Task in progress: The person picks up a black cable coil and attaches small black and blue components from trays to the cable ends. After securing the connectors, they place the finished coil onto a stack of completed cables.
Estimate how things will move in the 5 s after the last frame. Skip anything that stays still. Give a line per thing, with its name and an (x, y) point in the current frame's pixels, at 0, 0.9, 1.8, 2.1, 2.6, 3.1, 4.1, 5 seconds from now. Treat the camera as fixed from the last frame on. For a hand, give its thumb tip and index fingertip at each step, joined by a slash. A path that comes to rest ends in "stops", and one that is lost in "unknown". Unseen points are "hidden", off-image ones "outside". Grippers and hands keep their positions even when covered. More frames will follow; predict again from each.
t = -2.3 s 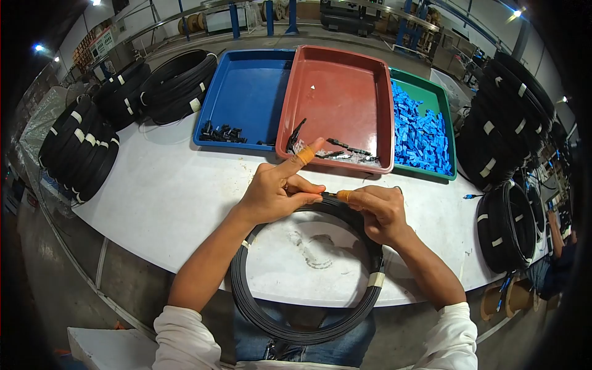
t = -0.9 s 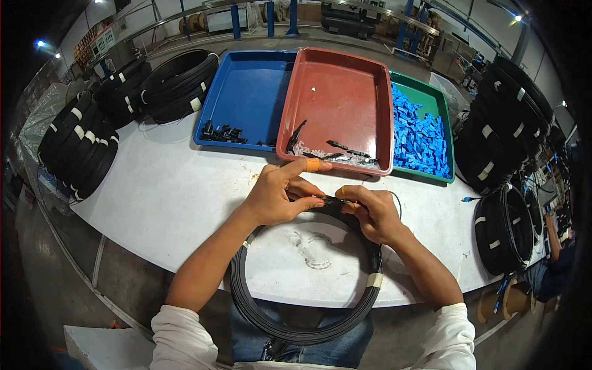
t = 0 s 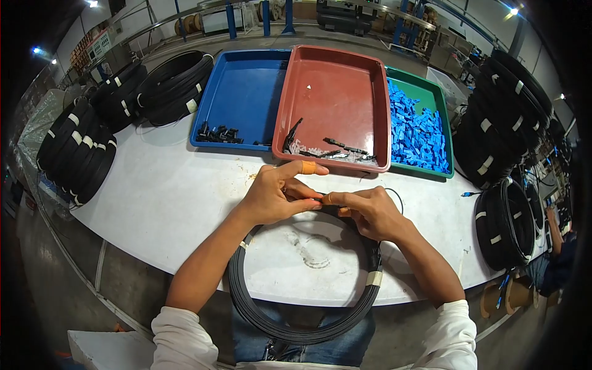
black cable coil: (305, 270) (317, 262) (323, 259) (308, 267) stops
small blue connector housing: hidden hidden (423, 119) (363, 137) (298, 156) (287, 159) (294, 173) (292, 171)
left hand: (314, 207)/(322, 172) (385, 152)/(388, 141) (422, 124)/(427, 119) (362, 131)/(361, 130) (294, 153)/(299, 150) (286, 166)/(289, 154) (301, 182)/(297, 146) (300, 180)/(293, 145)
right hand: (348, 213)/(324, 198) (339, 196)/(339, 190) (338, 194)/(339, 190) (336, 195)/(337, 189) (344, 179)/(343, 171) (337, 186)/(323, 170) (333, 193)/(312, 177) (334, 191)/(316, 177)

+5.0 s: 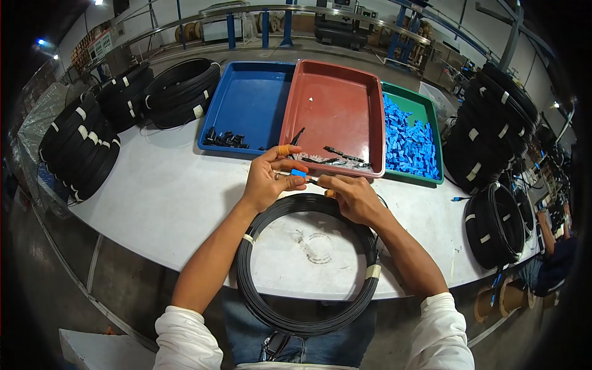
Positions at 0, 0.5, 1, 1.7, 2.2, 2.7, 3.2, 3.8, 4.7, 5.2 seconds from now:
small blue connector housing: (299, 173) (300, 173) (302, 176) (311, 183) (305, 192) (299, 187) (307, 184) (306, 184) hidden hidden
left hand: (306, 181)/(300, 150) (305, 182)/(296, 149) (308, 186)/(303, 155) (310, 191)/(312, 167) (305, 196)/(313, 174) (296, 190)/(305, 169) (308, 185)/(308, 177) (299, 181)/(301, 182) (305, 185)/(304, 179) (294, 180)/(300, 180)
right hand: (335, 193)/(320, 179) (335, 184)/(336, 180) (332, 184)/(337, 179) (334, 185)/(333, 177) (335, 190)/(328, 189) (324, 188)/(321, 187) (325, 185)/(327, 180) (315, 198)/(317, 186) (326, 188)/(324, 181) (315, 196)/(320, 186)

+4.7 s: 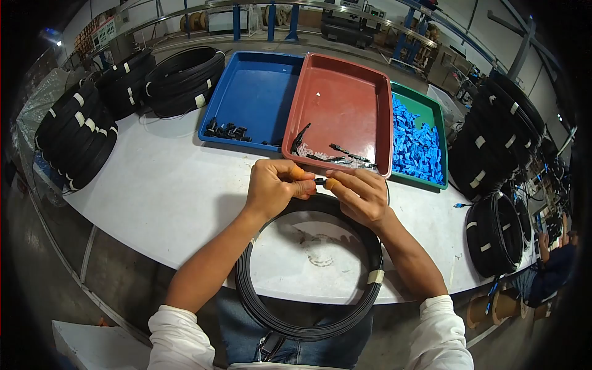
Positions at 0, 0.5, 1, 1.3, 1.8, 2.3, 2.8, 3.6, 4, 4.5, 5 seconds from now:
left hand: (312, 184)/(311, 178) (300, 178)/(307, 179) (303, 189)/(308, 190) (313, 177)/(312, 170) (311, 177)/(310, 177) (303, 184)/(307, 181) (302, 175)/(305, 173) (302, 181)/(307, 184) (297, 177)/(302, 178) (306, 181)/(308, 181) (311, 188)/(309, 196)
right hand: (334, 189)/(332, 182) (321, 196)/(327, 187) (322, 195)/(332, 190) (330, 184)/(334, 178) (330, 183)/(331, 179) (331, 190)/(327, 186) (320, 188)/(324, 179) (321, 187)/(326, 184) (322, 188)/(328, 173) (326, 182)/(328, 177) (324, 196)/(330, 188)

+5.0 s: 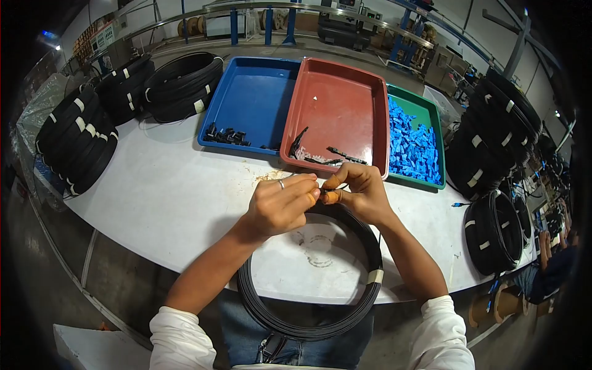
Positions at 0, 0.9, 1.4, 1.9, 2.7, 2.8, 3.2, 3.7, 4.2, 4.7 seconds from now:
left hand: (309, 190)/(306, 198) (309, 199)/(310, 203) (304, 187)/(304, 186) (311, 197)/(306, 206) (308, 187)/(302, 197) (312, 194)/(303, 207) (299, 182)/(301, 183) (299, 187)/(300, 188) (310, 194)/(304, 203) (257, 220)/(243, 189)
right hand: (322, 198)/(327, 190) (326, 202)/(333, 199) (328, 185)/(329, 181) (323, 201)/(332, 198) (325, 195)/(330, 195) (320, 201)/(329, 198) (321, 189)/(325, 178) (330, 190)/(328, 187) (321, 199)/(330, 195) (366, 240)/(385, 191)

